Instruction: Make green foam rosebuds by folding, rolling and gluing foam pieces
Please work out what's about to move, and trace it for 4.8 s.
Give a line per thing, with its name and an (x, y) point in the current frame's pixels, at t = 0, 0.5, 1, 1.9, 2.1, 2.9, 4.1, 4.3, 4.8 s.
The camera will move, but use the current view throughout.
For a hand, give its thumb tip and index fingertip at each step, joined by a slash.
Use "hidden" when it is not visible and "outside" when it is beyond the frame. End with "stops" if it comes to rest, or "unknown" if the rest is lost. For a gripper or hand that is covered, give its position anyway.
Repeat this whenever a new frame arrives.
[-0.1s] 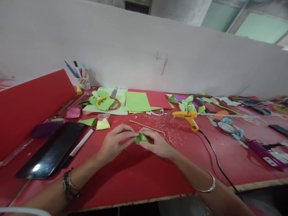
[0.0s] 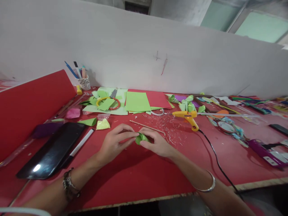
rolled green foam rosebud: (141, 139) (138, 134) (137, 135) (140, 134) (140, 135) (140, 133) (142, 133) (142, 132) (140, 130)
left hand: (133, 138)/(139, 135) (133, 134)/(132, 131) (132, 134)/(132, 130) (135, 135)/(134, 133) (135, 134)/(134, 134) (129, 132)/(129, 123) (131, 132)/(133, 131) (130, 132)/(133, 131) (130, 131)/(131, 124)
right hand: (140, 142)/(136, 141) (140, 139)/(134, 131) (140, 135)/(134, 129) (141, 137)/(136, 131) (140, 137)/(135, 132) (141, 139)/(137, 132) (139, 139)/(138, 134) (140, 139)/(137, 132) (142, 137)/(136, 128)

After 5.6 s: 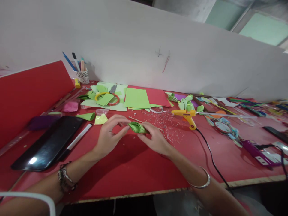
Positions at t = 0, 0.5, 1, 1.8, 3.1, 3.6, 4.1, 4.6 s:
left hand: (128, 126)/(130, 123) (128, 126)/(131, 122) (129, 126)/(129, 127) (129, 125)/(130, 126) (130, 128)/(127, 124) (131, 130)/(129, 129) (131, 130)/(132, 131) (131, 131)/(133, 131)
right hand: (138, 135)/(135, 127) (137, 136)/(135, 127) (136, 136)/(135, 128) (136, 137)/(134, 129) (136, 136)/(135, 131) (135, 136)/(135, 131) (134, 138)/(134, 133) (137, 135)/(134, 125)

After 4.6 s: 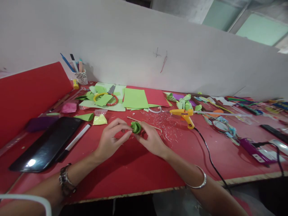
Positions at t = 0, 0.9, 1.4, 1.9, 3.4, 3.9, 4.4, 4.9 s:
rolled green foam rosebud: (136, 128) (136, 130) (136, 129) (133, 131) stops

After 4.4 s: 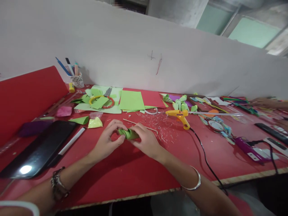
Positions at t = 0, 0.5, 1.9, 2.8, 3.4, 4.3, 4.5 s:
rolled green foam rosebud: (128, 134) (128, 134) (127, 135) (128, 133) (128, 128) (130, 135) (129, 136)
left hand: (123, 134)/(127, 131) (123, 133)/(126, 132) (122, 129)/(125, 128) (123, 132)/(126, 124) (128, 136)/(131, 128) (132, 144)/(133, 138) (132, 147)/(130, 142)
right hand: (130, 140)/(128, 132) (129, 140)/(128, 132) (127, 144)/(126, 143) (128, 140)/(126, 143) (128, 137)/(125, 138) (134, 135)/(130, 127) (134, 135)/(132, 128)

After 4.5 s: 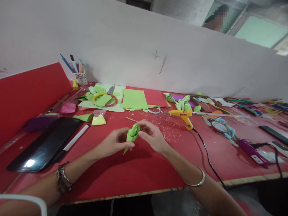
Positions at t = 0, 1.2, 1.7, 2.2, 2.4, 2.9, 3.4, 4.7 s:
rolled green foam rosebud: (133, 134) (130, 138) (129, 140) (129, 140) (129, 140) (129, 142) (129, 141) (128, 139)
left hand: (136, 145)/(134, 140) (137, 147)/(131, 148) (137, 150)/(131, 152) (137, 150)/(132, 149) (137, 149)/(134, 148) (135, 152)/(137, 147) (135, 152)/(136, 148) (134, 147)/(134, 139)
right hand: (138, 133)/(136, 126) (134, 143)/(129, 133) (135, 138)/(129, 134) (136, 138)/(134, 135) (135, 138)/(134, 134) (137, 142)/(136, 140) (138, 144)/(135, 144) (136, 138)/(135, 136)

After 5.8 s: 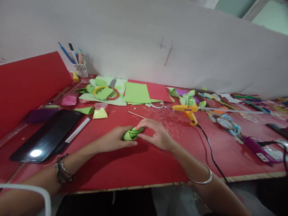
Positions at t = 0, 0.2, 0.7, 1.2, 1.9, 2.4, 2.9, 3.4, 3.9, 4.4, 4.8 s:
rolled green foam rosebud: (132, 134) (132, 135) (129, 138) (130, 137) (129, 137) (130, 137) (130, 138) (129, 138) (130, 142) (128, 140) (127, 140)
right hand: (138, 135)/(136, 131) (138, 136)/(135, 132) (137, 140)/(133, 135) (137, 138)/(133, 133) (138, 140)/(133, 135) (138, 140)/(133, 136) (138, 140)/(133, 137) (137, 140)/(133, 136) (137, 146)/(132, 140) (137, 140)/(132, 137) (137, 140)/(133, 137)

